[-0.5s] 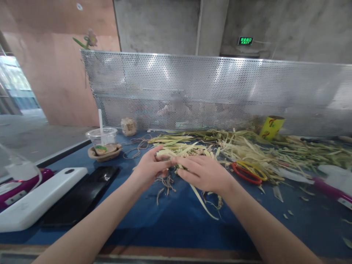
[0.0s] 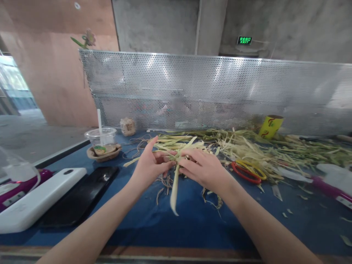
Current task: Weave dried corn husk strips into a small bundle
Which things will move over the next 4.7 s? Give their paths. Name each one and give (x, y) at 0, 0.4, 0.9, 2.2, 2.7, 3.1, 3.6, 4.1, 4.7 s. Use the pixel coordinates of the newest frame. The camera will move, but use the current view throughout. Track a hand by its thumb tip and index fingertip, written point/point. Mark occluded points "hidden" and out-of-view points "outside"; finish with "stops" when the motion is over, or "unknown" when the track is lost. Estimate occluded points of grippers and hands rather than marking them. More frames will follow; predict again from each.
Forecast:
woven corn husk strips: (177, 159) (180, 159) (181, 158) (180, 164) (183, 164) (180, 163) (181, 166) (178, 164) (177, 163)
left hand: (179, 162)/(157, 137) (180, 164)/(156, 134) (181, 163)/(159, 136) (185, 168)/(163, 136) (183, 166)/(161, 139) (182, 167)/(175, 145) (182, 166)/(181, 157) (180, 165)/(173, 147) (182, 161)/(179, 151)
right hand: (181, 166)/(180, 164) (182, 160)/(184, 165) (179, 157)/(182, 153) (179, 163)/(178, 157) (186, 151)/(187, 156) (187, 159)/(176, 161) (188, 165)/(188, 169) (181, 168)/(183, 172) (181, 164)/(181, 170)

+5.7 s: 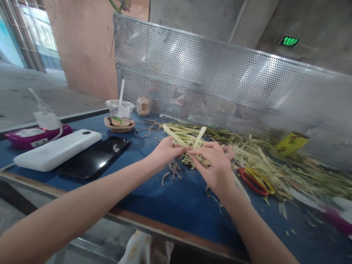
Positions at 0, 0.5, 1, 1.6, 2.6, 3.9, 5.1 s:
woven corn husk strips: (189, 150) (189, 150) (187, 149) (192, 150) (182, 134) (195, 143) (193, 148)
left hand: (194, 151)/(192, 144) (192, 153)/(188, 140) (192, 152)/(188, 140) (194, 151)/(190, 140) (176, 127)/(176, 130) (193, 138)/(184, 127) (192, 136)/(166, 111)
right hand: (193, 154)/(189, 155) (194, 156)/(190, 160) (193, 159)/(187, 157) (191, 158)/(188, 160) (196, 161)/(202, 170) (193, 150)/(197, 131) (189, 153)/(190, 156)

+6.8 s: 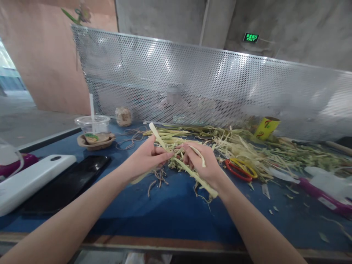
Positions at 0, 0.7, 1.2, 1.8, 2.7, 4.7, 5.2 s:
left hand: (176, 153)/(171, 138) (172, 147)/(150, 126) (173, 147)/(144, 121) (174, 159)/(153, 131) (178, 156)/(147, 125) unknown
right hand: (184, 146)/(177, 154) (171, 152)/(167, 151) (172, 151)/(171, 157) (172, 155)/(179, 150) (178, 144)/(183, 142) (170, 153)/(170, 158) (172, 156)/(177, 153)

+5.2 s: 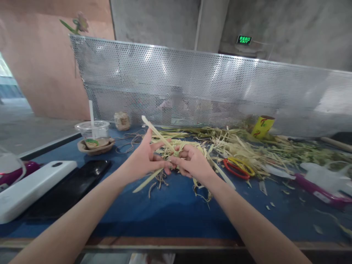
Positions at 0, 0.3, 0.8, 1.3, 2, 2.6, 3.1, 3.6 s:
left hand: (172, 162)/(150, 120) (175, 165)/(146, 127) (176, 160)/(150, 128) (171, 150)/(158, 133) (174, 149)/(153, 122) (171, 151)/(152, 129) (167, 151)/(149, 132) (176, 159)/(151, 126)
right hand: (170, 157)/(176, 154) (172, 151)/(178, 153) (174, 150)/(181, 147) (174, 163)/(168, 155) (176, 149)/(179, 153) (176, 148)/(180, 149) (172, 164)/(166, 162) (177, 151)/(174, 153)

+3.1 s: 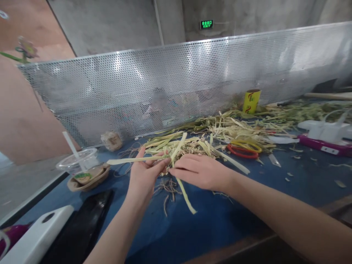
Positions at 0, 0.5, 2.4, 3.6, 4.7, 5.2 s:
woven corn husk strips: (171, 162) (175, 160) (182, 170) (188, 174) (178, 172) (175, 174)
left hand: (168, 160)/(142, 146) (181, 165)/(141, 138) unknown
right hand: (178, 173)/(171, 173) (179, 157)/(176, 160) (177, 165)/(179, 166) (187, 150)/(177, 130) (185, 177)/(189, 181) (182, 174)/(183, 182)

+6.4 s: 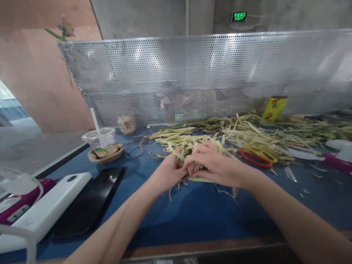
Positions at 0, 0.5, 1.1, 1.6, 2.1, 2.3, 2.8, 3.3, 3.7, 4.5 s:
woven corn husk strips: (185, 164) (185, 164) (180, 156) (182, 146) (186, 146) (187, 147) (193, 145) (192, 142) (188, 151) (183, 146)
left hand: (190, 170)/(192, 164) (190, 164)/(182, 173) (184, 151)/(181, 158) (179, 149)/(179, 143) (179, 139)/(179, 131) (178, 141)/(175, 129) (188, 149)/(171, 120) (173, 139)/(154, 120) (185, 143)/(156, 126) (184, 147)/(152, 122)
right hand: (190, 174)/(187, 174) (193, 169)/(183, 163) (185, 163)/(196, 179) (193, 160)/(195, 171) (191, 153)/(192, 172) (190, 158)/(188, 155) (190, 149)/(182, 144) (194, 149)/(189, 149) (187, 155)/(187, 160) (197, 149)/(192, 133)

